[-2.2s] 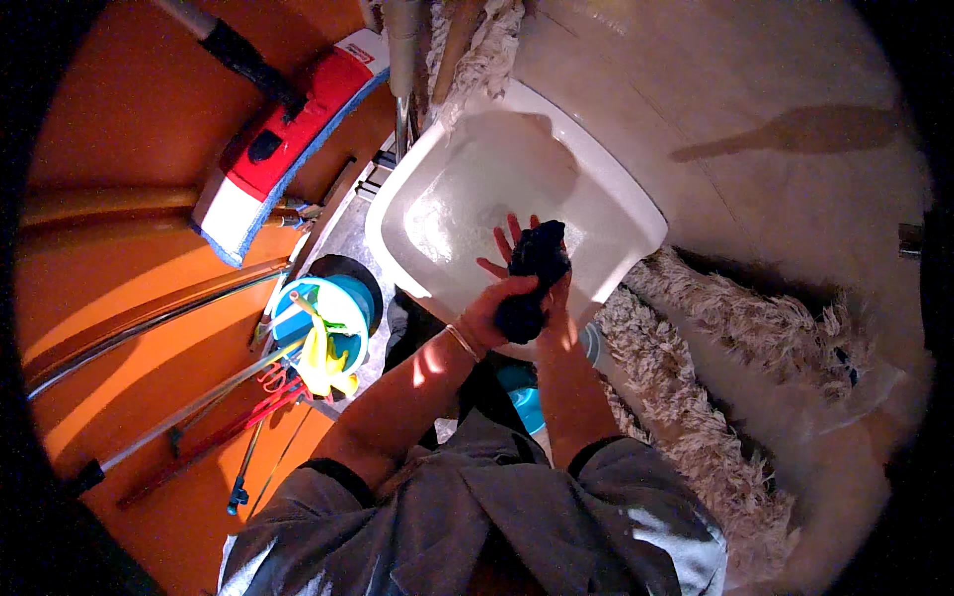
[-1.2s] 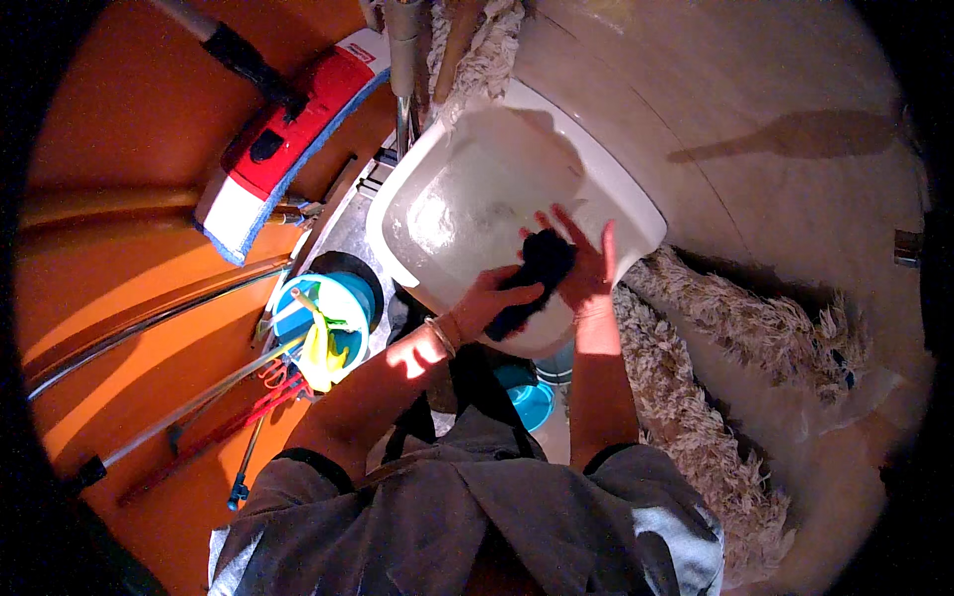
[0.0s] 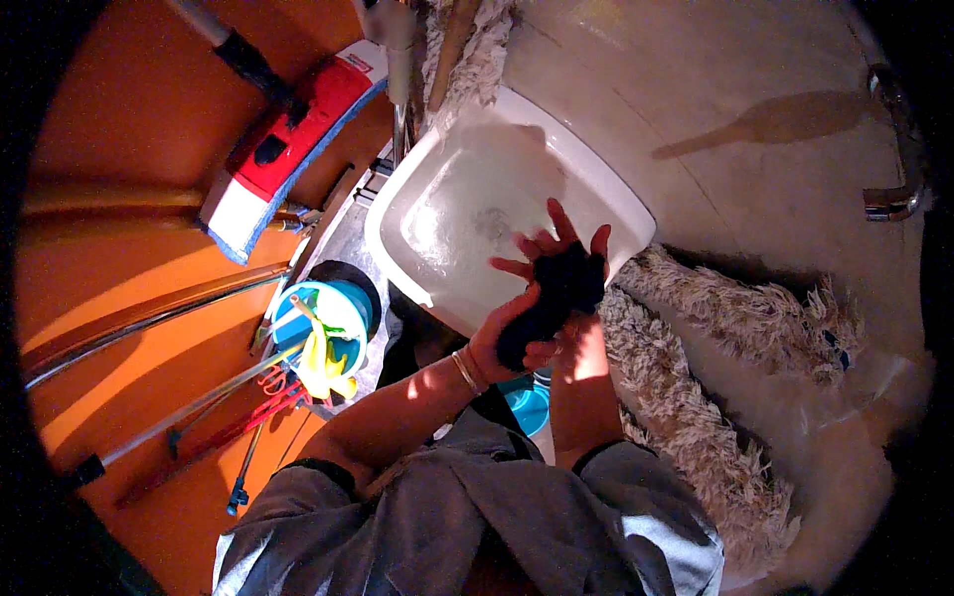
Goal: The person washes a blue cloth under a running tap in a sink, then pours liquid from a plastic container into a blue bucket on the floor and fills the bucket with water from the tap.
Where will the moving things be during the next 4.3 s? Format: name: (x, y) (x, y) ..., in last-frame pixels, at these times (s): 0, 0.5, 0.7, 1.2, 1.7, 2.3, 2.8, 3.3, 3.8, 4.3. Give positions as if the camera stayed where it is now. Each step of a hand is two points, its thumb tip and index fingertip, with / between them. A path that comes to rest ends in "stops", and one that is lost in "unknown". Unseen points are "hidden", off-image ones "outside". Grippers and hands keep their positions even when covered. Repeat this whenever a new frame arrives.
dark blue cloth: (555, 301) (513, 289) (537, 295) (529, 295) (496, 273) (483, 279) (423, 222) stops
left hand: (548, 317)/(566, 310) (526, 297)/(515, 278) (535, 310)/(543, 316) (542, 313)/(546, 318) (513, 293)/(494, 273) (499, 295)/(471, 281) (427, 249)/(411, 221) stops
right hand: (600, 227)/(550, 204) (542, 234)/(532, 227) (613, 223)/(534, 211) (545, 222)/(529, 221) (499, 235)/(500, 238) (488, 243)/(495, 244) (537, 267)/(549, 248) (436, 232)/(439, 219) (500, 255)/(502, 242) (461, 213)/(459, 202)

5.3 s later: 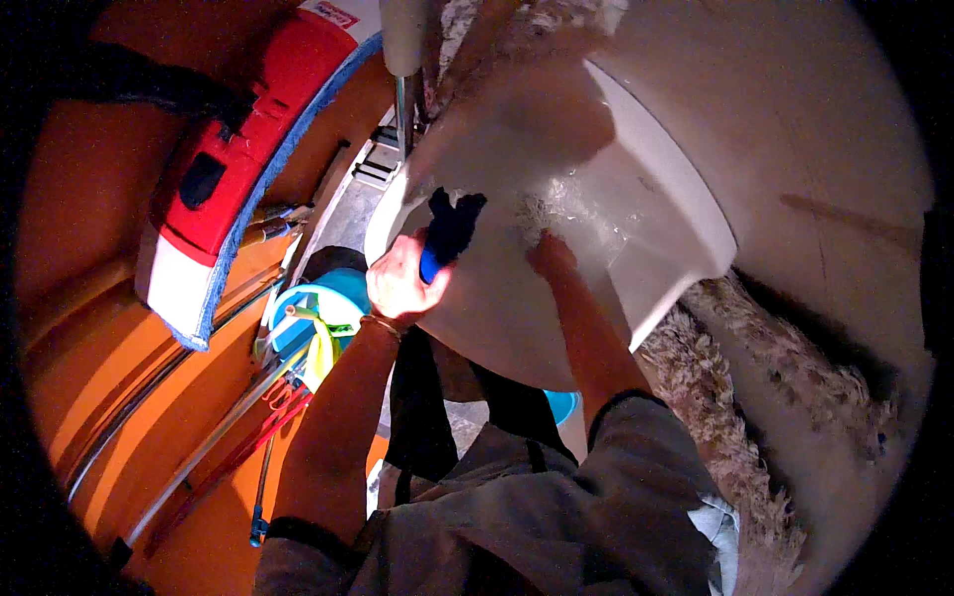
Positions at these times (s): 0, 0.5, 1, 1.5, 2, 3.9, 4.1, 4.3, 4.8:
dark blue cloth: (449, 231) (442, 221) (425, 203) (409, 191) (400, 197) (468, 446) (456, 440) (452, 428) (477, 459)
white detergent bottle with green pump: hidden hidden (616, 297) (616, 297) (616, 297) (532, 471) (527, 470) (537, 477) (545, 481)
left hand: (447, 265)/(425, 233) (444, 251)/(424, 220) (431, 236)/(401, 206) (418, 225)/(385, 192) (410, 232)/(380, 202) (466, 457)/(468, 435) (454, 458)/(452, 436) (449, 447)/(447, 425) (470, 476)/(472, 449)
right hand: (527, 247)/(543, 226) (597, 309)/(606, 304) (545, 420)/(552, 411) (540, 372)/(540, 370) (582, 301)/(585, 294) (512, 451)/(528, 441) (511, 455)/(529, 448) (534, 465)/(528, 452) (547, 467)/(535, 453)

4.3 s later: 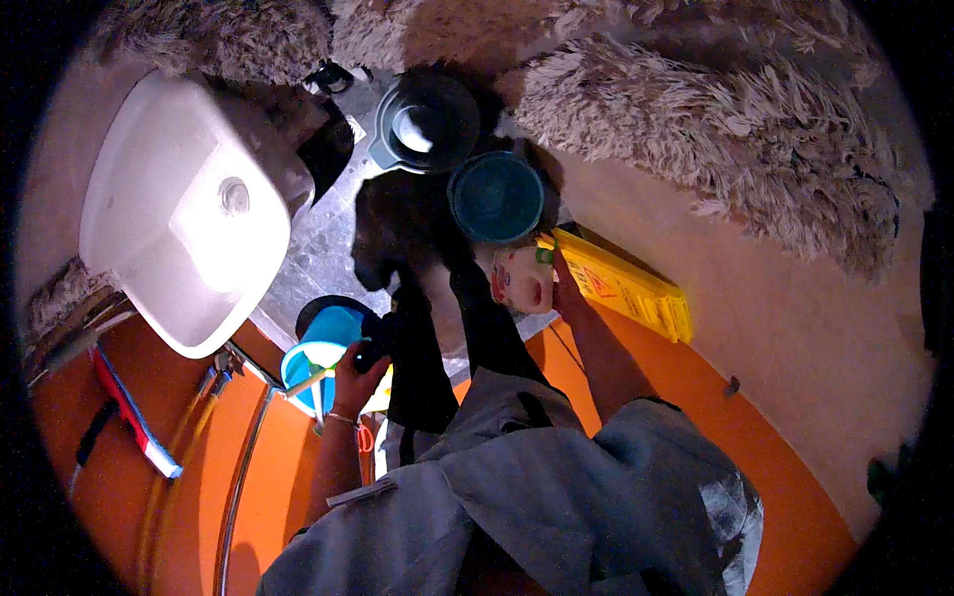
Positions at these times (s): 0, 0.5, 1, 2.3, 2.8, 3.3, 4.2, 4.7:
dark blue cloth: (374, 346) (429, 341) (383, 348) (383, 354) (392, 358) (450, 362) (408, 330) (368, 280)
white detergent bottle with green pump: (523, 279) (505, 282) (515, 278) (510, 271) (520, 264) (472, 321) (407, 286) (373, 243)
left hand: (388, 362)/(375, 346) (435, 363)/(419, 337) (395, 370)/(383, 357) (397, 374)/(385, 361) (408, 367)/(393, 344) (456, 398)/(451, 353) (423, 355)/(411, 320) (390, 294)/(382, 278)
right hand: (553, 256)/(541, 249) (551, 246)/(532, 248) (564, 246)/(537, 250) (554, 240)/(533, 245) (580, 250)/(550, 248) (534, 300)/(504, 294) (406, 300)/(411, 278) (361, 274)/(368, 254)

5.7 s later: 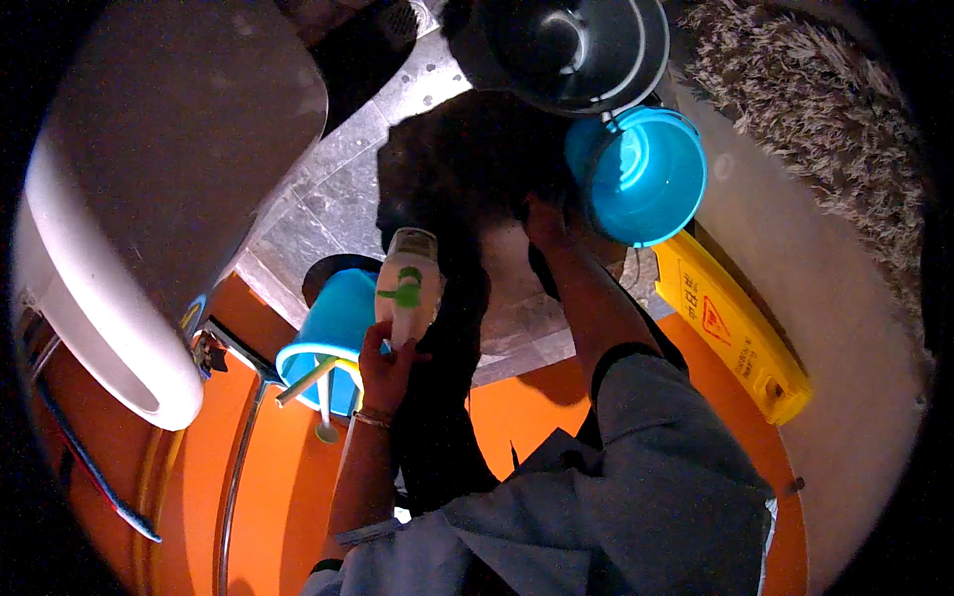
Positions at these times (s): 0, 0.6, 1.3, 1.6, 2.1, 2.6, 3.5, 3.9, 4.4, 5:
dark blue cloth: (531, 209) (513, 231) (659, 290) (680, 342) (690, 445) (674, 436) (606, 329) (598, 285) (519, 246) (595, 273)
white detergent bottle with green pump: (408, 286) (416, 278) (442, 342) (429, 362) (355, 401) (370, 403) (505, 327) (519, 327) (532, 309) (527, 309)
left hand: (410, 343)/(396, 323) (421, 335)/(409, 317) (447, 392)/(430, 363) (433, 423)/(411, 389) (368, 448)/(346, 408) (375, 451)/(367, 416) (474, 381)/(482, 355) (505, 379)/(494, 350) (521, 373)/(507, 344) (513, 370)/(501, 341)
right hand: (533, 217)/(528, 196) (506, 269)/(505, 261) (671, 304)/(675, 285) (707, 337)/(702, 329) (724, 449)/(707, 446) (680, 447)/(675, 440) (614, 330)/(619, 332) (594, 286)/(608, 284) (529, 257)/(540, 250) (588, 291)/(593, 282)

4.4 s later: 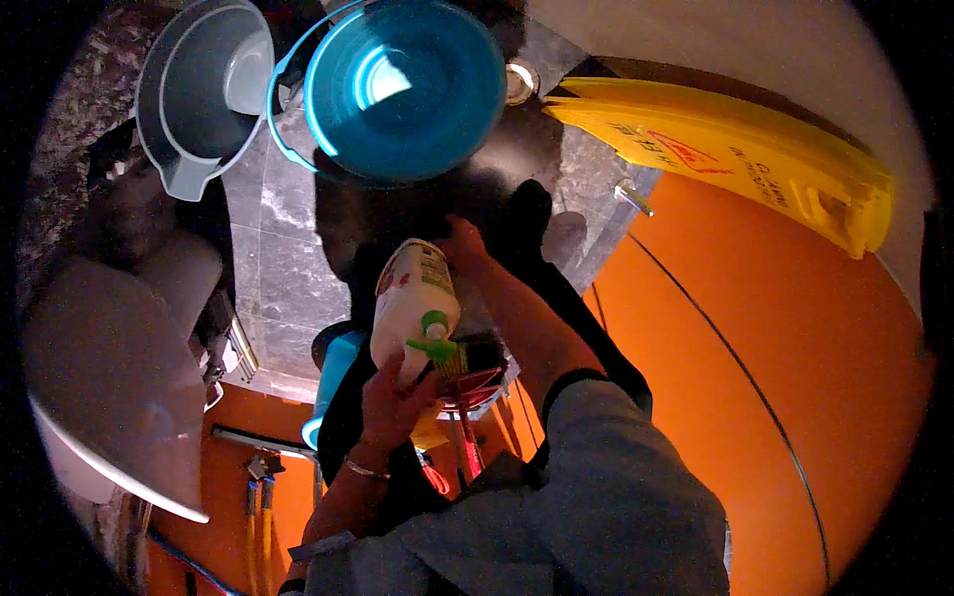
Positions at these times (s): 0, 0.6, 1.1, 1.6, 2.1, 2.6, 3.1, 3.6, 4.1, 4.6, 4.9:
dark blue cloth: (444, 225) (548, 191) (580, 151) (392, 98) stops
white detergent bottle with green pump: (414, 307) (410, 305) (404, 324) (407, 324) (390, 239) (383, 219) (385, 257) (248, 285) (173, 197) (144, 147) (126, 163)
left hand: (435, 381)/(412, 356) (429, 380)/(404, 355) (434, 370)/(421, 354) (445, 358)/(439, 330) (428, 284)/(445, 243) (448, 225)/(431, 205) (418, 297)/(407, 263) (278, 296)/(277, 281) (188, 196)/(192, 199) (156, 163)/(139, 175) (181, 204)/(156, 215)
right hand: (450, 232)/(460, 215) (549, 215)/(551, 202) (585, 176)/(587, 145) (488, 246)/(479, 227) (471, 168)/(449, 169) (468, 137)/(440, 164) (443, 216)/(439, 192) (506, 264)/(502, 257) (501, 264)/(502, 253) (485, 250)/(483, 237) (392, 207)/(391, 168)

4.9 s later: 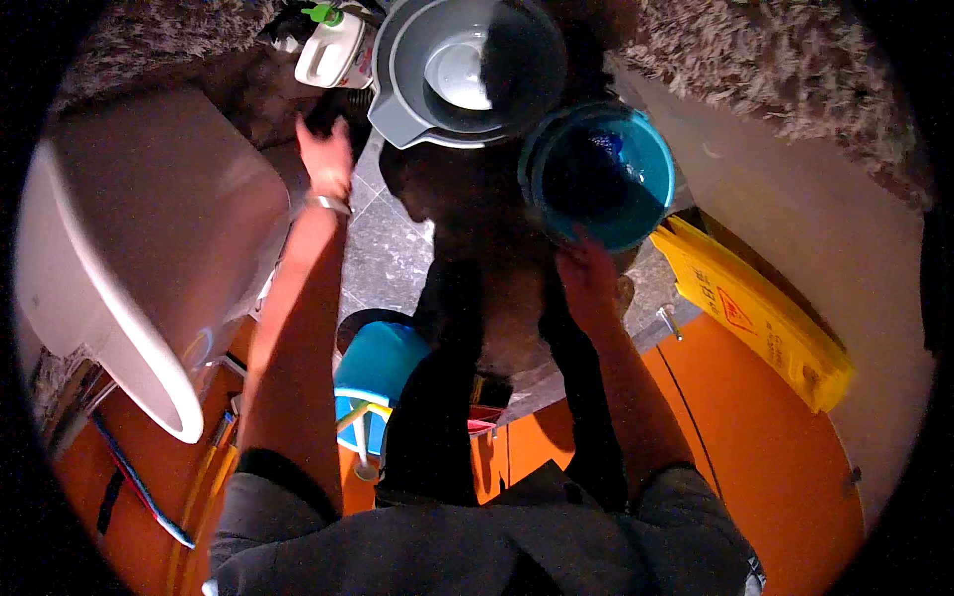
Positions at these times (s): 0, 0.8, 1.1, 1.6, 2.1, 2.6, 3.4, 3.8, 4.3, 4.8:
blue bucket with handle: (599, 177) (606, 248) (553, 501) outside hidden hidden hidden hidden hidden hidden
left hand: (344, 127)/(302, 116) (389, 519)/(386, 508) outside/(433, 576) unknown
right hand: (560, 257)/(571, 229) (641, 264)/(635, 274) (579, 574)/(564, 567) unknown

